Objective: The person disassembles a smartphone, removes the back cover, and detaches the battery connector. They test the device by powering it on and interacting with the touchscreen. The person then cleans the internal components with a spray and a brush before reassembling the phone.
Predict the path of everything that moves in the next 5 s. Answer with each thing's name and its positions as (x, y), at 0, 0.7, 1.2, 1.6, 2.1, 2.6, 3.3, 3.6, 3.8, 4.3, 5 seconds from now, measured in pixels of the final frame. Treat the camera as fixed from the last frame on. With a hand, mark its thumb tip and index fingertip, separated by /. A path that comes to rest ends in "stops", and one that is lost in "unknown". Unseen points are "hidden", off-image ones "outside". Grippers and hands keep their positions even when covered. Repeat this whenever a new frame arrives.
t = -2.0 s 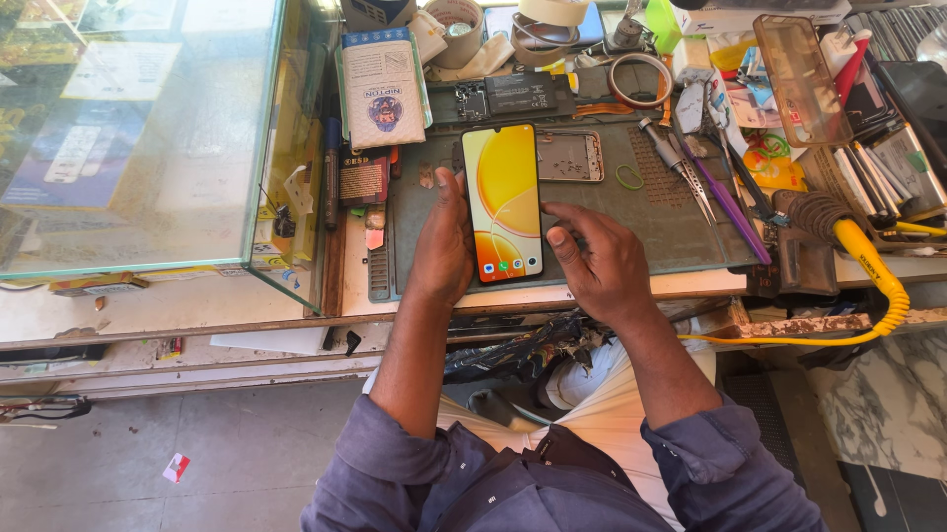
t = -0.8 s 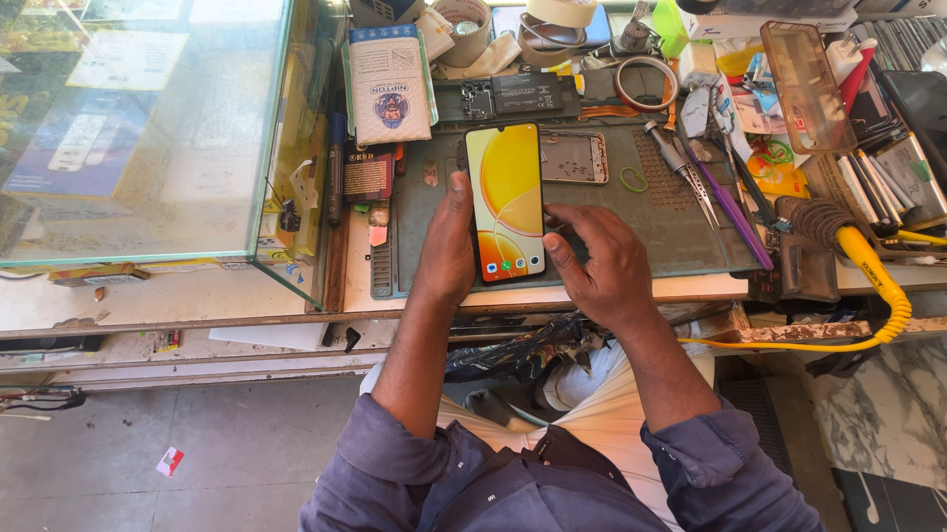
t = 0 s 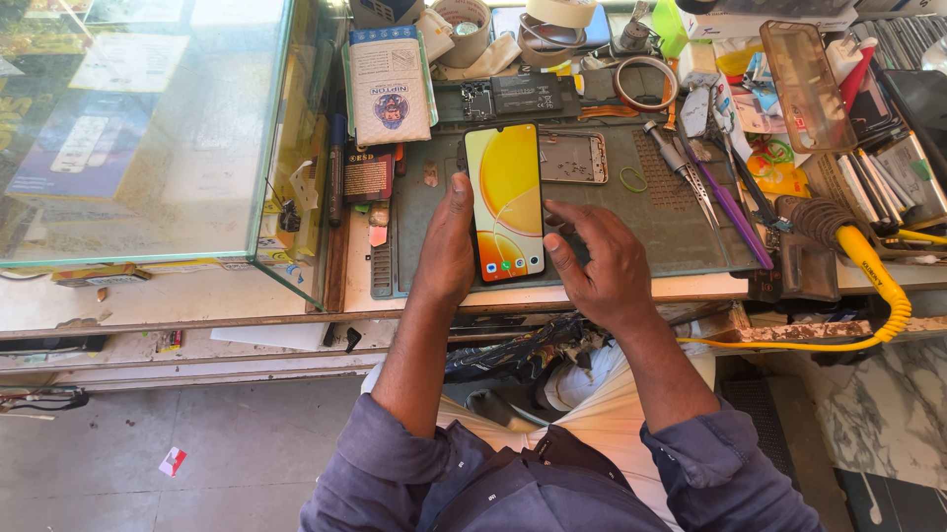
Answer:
left hand: (456, 179)/(494, 168) (456, 179)/(495, 171) (454, 178)/(494, 168) (454, 177)/(494, 169) (458, 176)/(489, 158) (456, 176)/(491, 159) (459, 178)/(492, 160) (458, 179)/(484, 163) (458, 177)/(479, 163) (493, 209)/(495, 162) (497, 195)/(498, 162)
right hand: (545, 236)/(553, 206) (547, 246)/(554, 197) (544, 250)/(551, 206) (541, 255)/(550, 204) (539, 253)/(547, 208) (525, 271)/(523, 225) (533, 254)/(539, 209) (534, 248)/(543, 203) (532, 251)/(540, 207) (531, 253)/(537, 209) (532, 251)/(548, 192)

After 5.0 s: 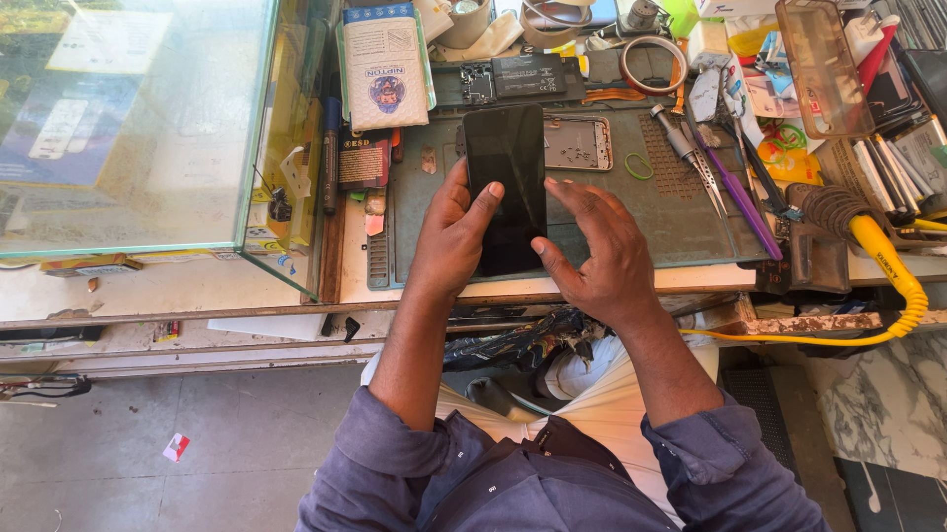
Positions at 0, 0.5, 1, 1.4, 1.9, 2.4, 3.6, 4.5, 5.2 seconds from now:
left hand: (498, 185)/(500, 150) (498, 185)/(498, 146) (486, 179)/(484, 143) (478, 172)/(484, 144) (485, 174)/(495, 152) (491, 179)/(497, 155) (509, 193)/(511, 155) (475, 153)/(484, 149) (479, 145)/(480, 145)
right hand: (534, 243)/(552, 182) (534, 245)/(552, 179) (524, 260)/(545, 184) (516, 274)/(535, 194) (536, 268)/(530, 214) (552, 256)/(554, 230) (535, 243)/(545, 227) (536, 247)/(551, 228) (543, 244)/(553, 227)

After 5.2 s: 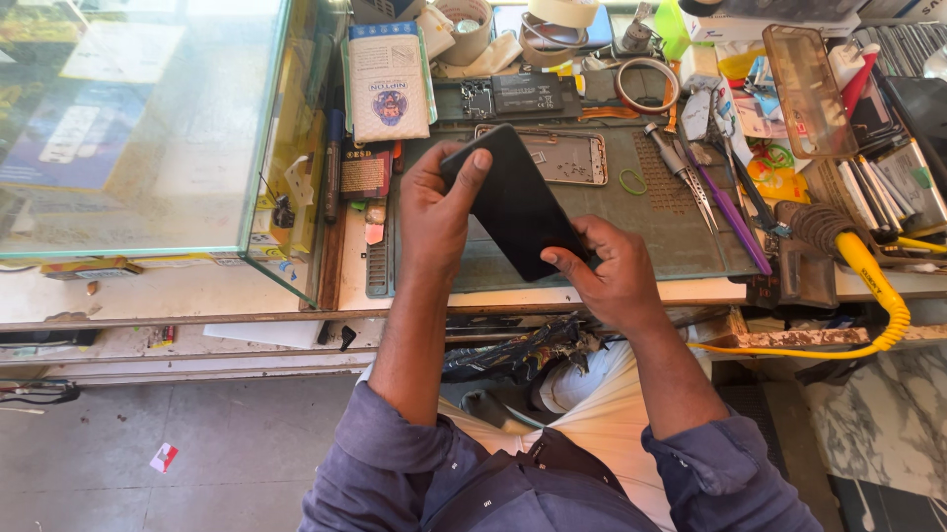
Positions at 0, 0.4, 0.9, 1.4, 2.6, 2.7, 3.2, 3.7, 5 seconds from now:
black smartphone with exposed back: (516, 202) (513, 211) (508, 216) (509, 217) (526, 215) (528, 214) (533, 215) (518, 218) (519, 228)
left hand: (484, 156)/(484, 156) (466, 170)/(466, 180) (463, 180)/(466, 176) (455, 179)/(459, 175) (482, 201)/(482, 192) (469, 192)/(483, 185) (459, 192)/(499, 162) (456, 224)/(471, 147) (457, 232)/(444, 132)
right hand: (544, 253)/(555, 237) (546, 251)/(559, 238) (540, 254)/(552, 232) (535, 268)/(551, 224) (559, 243)/(574, 215) (561, 239)/(576, 213) (580, 233)/(584, 214) (572, 246)/(562, 221) (544, 266)/(598, 157)

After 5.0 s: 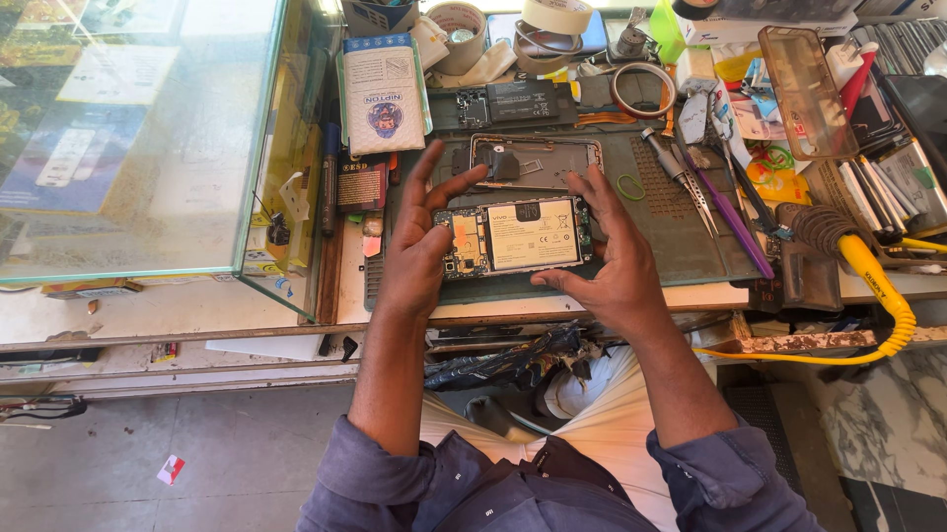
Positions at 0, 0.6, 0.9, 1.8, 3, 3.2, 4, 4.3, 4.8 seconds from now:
black smartphone with exposed back: (513, 236) (516, 229) (516, 236) (514, 241) (514, 238) (514, 239) (514, 238) (516, 238) (494, 241)
left hand: (451, 242)/(436, 143) (457, 209)/(442, 156) (470, 222)/(465, 191) (475, 237)/(474, 209) (478, 214)/(469, 205) (476, 218)/(470, 199) (473, 218)/(473, 199) (479, 219)/(485, 211) (473, 249)/(466, 231)
right hand: (540, 274)/(591, 164) (532, 278)/(577, 180) (530, 279)/(566, 198) (544, 277)/(566, 182) (539, 268)/(575, 169) (538, 267)/(573, 171) (539, 268)/(571, 175) (540, 266)/(567, 185) (485, 226)/(494, 219)

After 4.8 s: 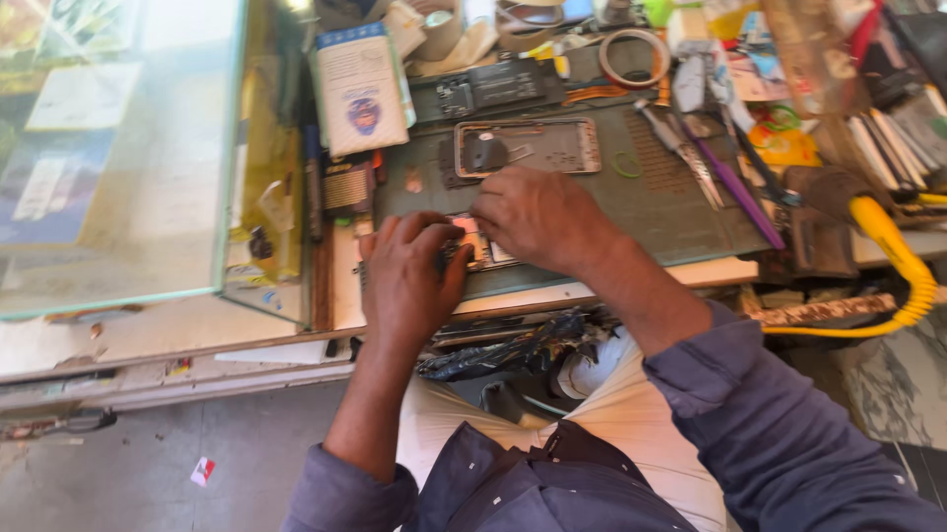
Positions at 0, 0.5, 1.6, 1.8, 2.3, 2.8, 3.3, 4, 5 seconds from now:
black smartphone with exposed back: (488, 241) (496, 245) (510, 241) stops
left hand: (466, 251)/(458, 233) (462, 251)/(456, 241) (463, 253)/(457, 243) (463, 253)/(457, 243) (463, 253)/(457, 242) (463, 246)/(459, 235) (458, 244)/(454, 229) (463, 251)/(449, 196) (485, 276)/(450, 194)
right hand: (477, 226)/(487, 218) (473, 230)/(490, 221) (491, 222)/(485, 207) (487, 214)/(484, 202) (502, 198)/(500, 186) outside (687, 268)/(680, 254) (553, 266)/(564, 173) (548, 271)/(569, 181)

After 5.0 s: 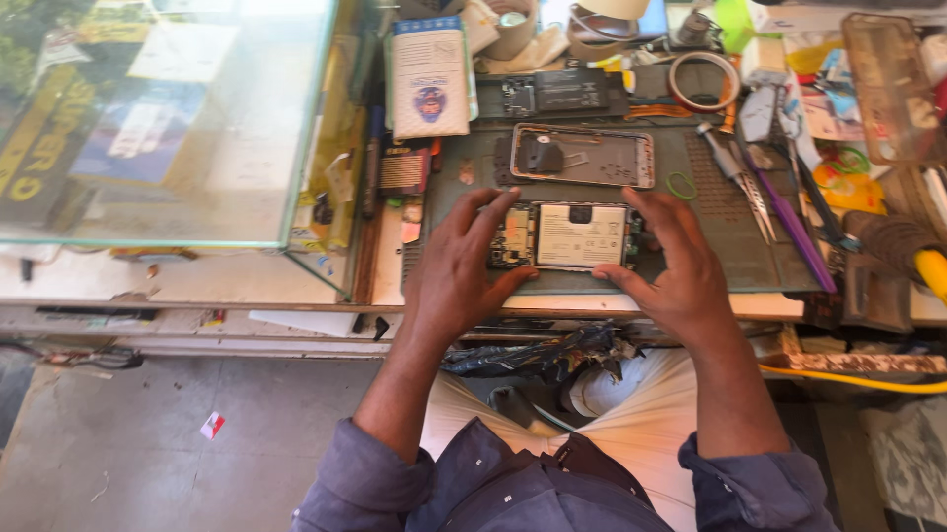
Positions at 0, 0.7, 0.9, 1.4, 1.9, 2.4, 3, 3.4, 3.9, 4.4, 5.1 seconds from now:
black smartphone with exposed back: (564, 236) (556, 242) (437, 316) (236, 471) (424, 384) (529, 363) (534, 372) (558, 378) (570, 372) (572, 368) (573, 383)
left hand: (532, 273)/(512, 188) (527, 281)/(499, 186) (408, 373)/(328, 281) outside/(60, 499) (414, 444)/(263, 339) (525, 401)/(507, 313) (537, 400)/(536, 346) (562, 417)/(551, 352) (566, 416)/(540, 331) (559, 418)/(546, 337) (568, 420)/(535, 335)
right hand: (595, 277)/(631, 190) (592, 291)/(612, 202) (503, 343)/(490, 248) (345, 462)/(275, 372) (494, 409)/(486, 307) (569, 421)/(596, 329) (562, 408)/(562, 358) (546, 400)/(544, 382) (542, 402)/(549, 388) (544, 398)/(551, 387) (551, 409)/(543, 382)

